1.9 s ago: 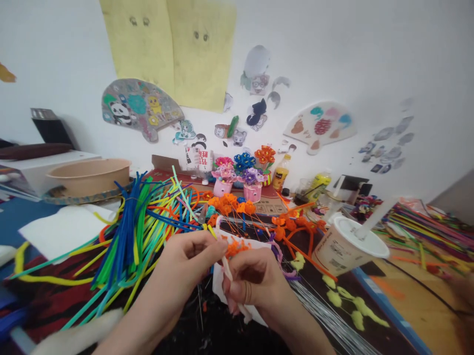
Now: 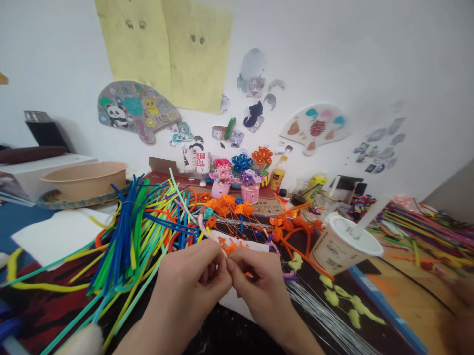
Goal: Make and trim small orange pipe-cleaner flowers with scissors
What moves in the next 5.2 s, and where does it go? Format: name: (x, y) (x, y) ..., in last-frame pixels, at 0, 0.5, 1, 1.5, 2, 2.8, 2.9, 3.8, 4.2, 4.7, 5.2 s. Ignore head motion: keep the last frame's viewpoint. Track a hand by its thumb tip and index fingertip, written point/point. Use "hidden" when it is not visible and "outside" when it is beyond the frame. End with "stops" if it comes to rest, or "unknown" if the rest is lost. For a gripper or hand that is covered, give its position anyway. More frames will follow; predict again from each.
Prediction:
pale pink pipe cleaner: (222, 252) (215, 246) (236, 269) (250, 245) (235, 255) (233, 260) (233, 260) (235, 251) (232, 252) (230, 256) (248, 265)
left hand: (219, 262)/(220, 282) (215, 261)/(216, 290) (196, 243)/(192, 264) (197, 283)/(191, 305) (225, 248)/(223, 263) (227, 240)/(220, 266) (228, 242)/(220, 270) (222, 278)/(237, 261) (225, 294)/(238, 271) (222, 295)/(233, 275) (235, 287)/(246, 266)
right hand: (229, 265)/(239, 289) (227, 265)/(239, 290) (241, 276)/(245, 303) (255, 250)/(251, 275) (237, 264)/(237, 287) (239, 267)/(232, 291) (236, 266)/(234, 294) (242, 265)/(240, 291) (242, 261)/(240, 290) (242, 265)/(240, 297) (243, 247)/(244, 256)

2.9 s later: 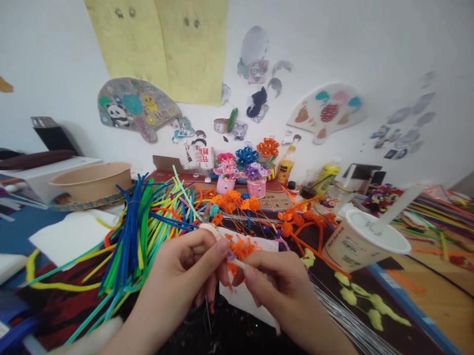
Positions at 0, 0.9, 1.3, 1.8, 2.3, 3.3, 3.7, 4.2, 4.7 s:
pale pink pipe cleaner: (238, 263) (240, 253) (237, 255) (235, 258) (254, 269) (253, 251) (250, 253) (247, 247) (254, 261)
left hand: (232, 245)/(225, 274) (227, 282)/(243, 264) (230, 303)/(244, 275) (227, 302)/(239, 280) (240, 296)/(252, 270) (245, 262)/(252, 272) (244, 264)/(251, 274) (233, 261)/(243, 281) (235, 269)/(243, 296)
right hand: (242, 270)/(240, 299) (248, 268)/(247, 295) (248, 264)/(247, 295) (248, 269)/(247, 303) (249, 250)/(250, 259) (254, 248)/(252, 257) (251, 251)/(249, 258) (243, 254)/(244, 263) (259, 246)/(261, 263)

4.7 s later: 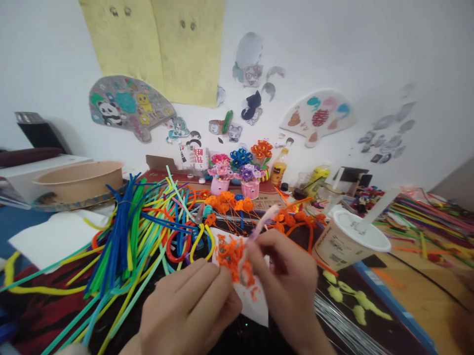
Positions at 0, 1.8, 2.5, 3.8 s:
pale pink pipe cleaner: (243, 260) (254, 269) (257, 264) (232, 246)
left hand: (223, 269)/(231, 295) (228, 298)/(243, 291) (235, 262)/(236, 268) (226, 261)/(233, 273)
right hand: (249, 246)/(250, 262) (250, 245)/(252, 269) (237, 248)/(250, 281) (236, 259)/(235, 275)

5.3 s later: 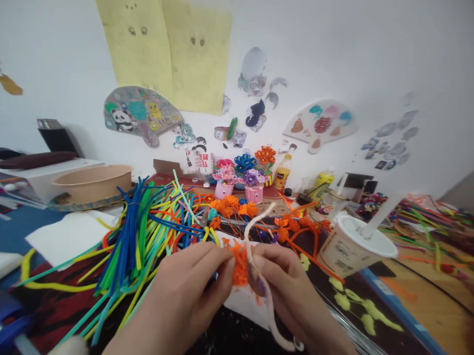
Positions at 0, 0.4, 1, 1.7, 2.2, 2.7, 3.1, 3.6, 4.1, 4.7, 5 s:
pale pink pipe cleaner: (250, 264) (245, 260) (239, 256) (248, 257) (244, 249) (248, 260) (250, 245) (254, 245) (264, 253) stops
left hand: (225, 255)/(229, 264) (235, 267)/(243, 276) (233, 265)/(236, 292) (231, 257)/(241, 267) (239, 261)/(245, 282) (219, 247)/(225, 257) (238, 260)/(243, 269) (240, 261)/(250, 271) (248, 263)/(251, 270) (249, 269)/(253, 288) (251, 270)/(252, 290)
right hand: (249, 262)/(256, 285) (245, 256)/(252, 283) (236, 266)/(244, 286) (248, 258)/(253, 284) (243, 262)/(250, 281) (246, 269)/(254, 291) (247, 263)/(246, 275) (249, 254)/(250, 267) (259, 262)/(259, 267) (254, 264)/(253, 275) (253, 267)/(251, 274)

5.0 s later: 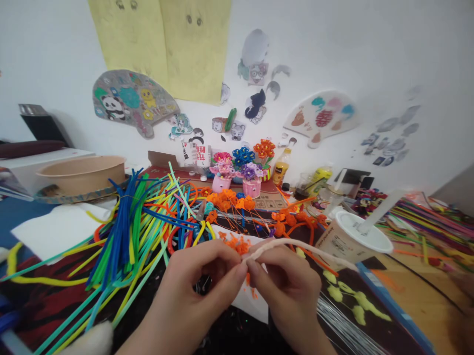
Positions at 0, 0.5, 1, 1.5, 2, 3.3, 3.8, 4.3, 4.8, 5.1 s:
pale pink pipe cleaner: (258, 252) (250, 252) (240, 263) (238, 260) (234, 258) (238, 260) (238, 249) (234, 260) (240, 270) (246, 267)
left hand: (246, 268)/(247, 289) (238, 269)/(241, 286) (230, 258)/(238, 274) (226, 258)/(229, 281) (230, 245)/(229, 265) (224, 253)/(229, 262) (235, 265)/(242, 269) (244, 268)/(238, 300) (216, 252)/(219, 269) (229, 261)/(243, 261)
right hand: (248, 264)/(247, 272) (249, 259)/(247, 270) (239, 265)/(235, 264) (238, 268)/(236, 271) (234, 267)/(233, 276) (248, 266)/(246, 284) (247, 260)/(243, 276) (243, 275)/(241, 291) (250, 280)/(249, 298) (255, 273)/(255, 294)

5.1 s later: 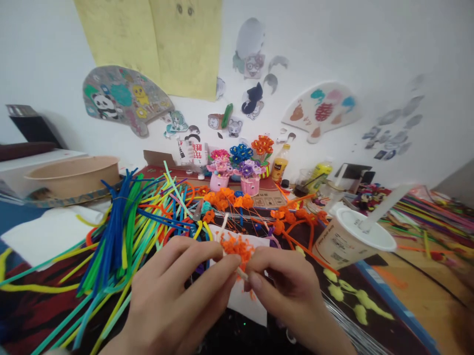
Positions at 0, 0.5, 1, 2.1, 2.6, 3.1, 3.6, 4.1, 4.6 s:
pale pink pipe cleaner: (241, 273) (244, 277) (240, 287) (234, 269) (238, 278) hidden hidden hidden (237, 266)
left hand: (223, 267)/(238, 267) (233, 272)/(242, 281) (229, 282)/(243, 304) (170, 253)/(170, 260) (228, 278)/(237, 278) (225, 279)/(235, 267) (229, 269)/(237, 264) (217, 267)/(226, 269) (224, 266)/(234, 272)
right hand: (251, 279)/(251, 301) (245, 280)/(243, 295) (246, 289)/(250, 309) (248, 277)/(250, 289) (237, 278)/(233, 288) (243, 271)/(237, 285) (244, 270)/(239, 293) (246, 275)/(240, 300) (248, 265)/(237, 270)

